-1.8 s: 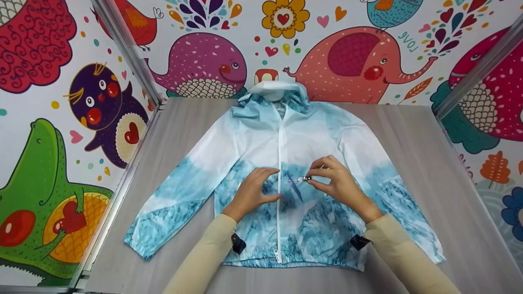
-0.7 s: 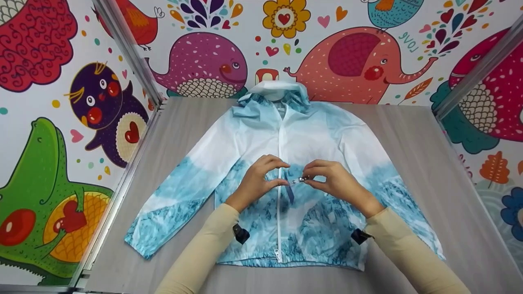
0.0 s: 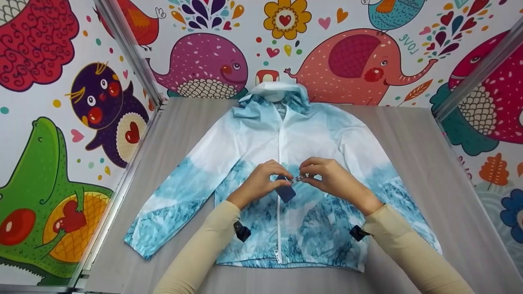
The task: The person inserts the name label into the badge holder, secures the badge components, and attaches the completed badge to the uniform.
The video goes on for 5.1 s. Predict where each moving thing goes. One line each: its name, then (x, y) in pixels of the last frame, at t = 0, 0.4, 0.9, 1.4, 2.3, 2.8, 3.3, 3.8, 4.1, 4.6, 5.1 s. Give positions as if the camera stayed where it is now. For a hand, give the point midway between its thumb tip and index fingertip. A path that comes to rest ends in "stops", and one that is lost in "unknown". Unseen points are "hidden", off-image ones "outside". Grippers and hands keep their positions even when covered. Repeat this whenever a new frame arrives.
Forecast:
blue badge holder with metal clip: (285, 189) (285, 191) (287, 192) (288, 191) (289, 181) (289, 181) (287, 175) (291, 178) (291, 176) (289, 167) (295, 160)
left hand: (292, 186) (292, 187) (293, 187) (293, 185) (294, 174) (293, 172) (284, 172) (283, 180) (284, 181) (283, 178) (293, 170)
right hand: (300, 183) (298, 183) (296, 181) (295, 176) (295, 162) (293, 160) (294, 161) (298, 162) (300, 161) (297, 157) (305, 139)

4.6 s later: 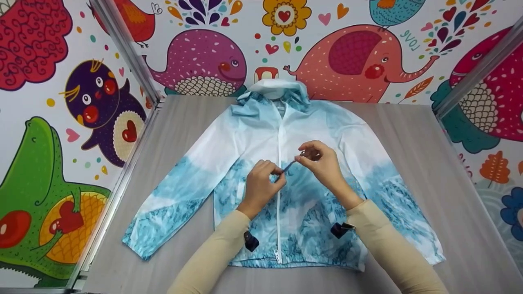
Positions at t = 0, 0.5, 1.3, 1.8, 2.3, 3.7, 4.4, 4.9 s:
blue badge holder with metal clip: (288, 167) (295, 159) (296, 154) (297, 154) (300, 157) (301, 164) stops
left hand: (283, 177) (292, 169) (285, 147) (286, 143) (290, 139) (294, 145) stops
right hand: (297, 157) (305, 138) (301, 128) (301, 128) (303, 130) (303, 136) (303, 139) (302, 140)

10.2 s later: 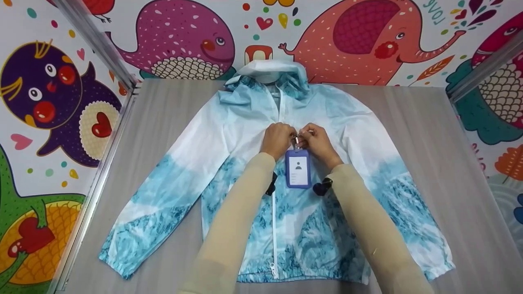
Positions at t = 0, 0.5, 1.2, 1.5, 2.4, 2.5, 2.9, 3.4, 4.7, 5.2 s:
left hand: (292, 139) (291, 140) (291, 140) (293, 138) (291, 138) (291, 138) (293, 140) (289, 138) (286, 148) (287, 148)
right hand: (301, 137) (300, 138) (300, 137) (300, 137) (297, 137) (297, 138) (295, 138) (299, 136) (291, 143) (291, 143)

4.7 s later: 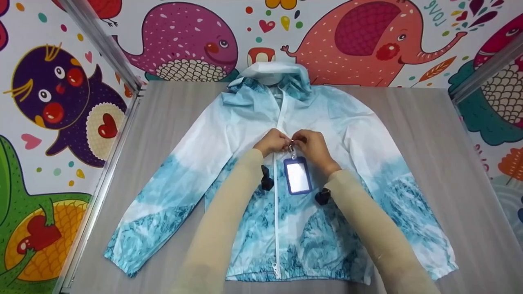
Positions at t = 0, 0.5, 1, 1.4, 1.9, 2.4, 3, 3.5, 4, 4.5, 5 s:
left hand: (288, 149) (289, 148) (288, 146) (289, 145) (290, 144) (291, 138) (294, 142) stops
right hand: (293, 144) (293, 143) (294, 143) (300, 138) stops

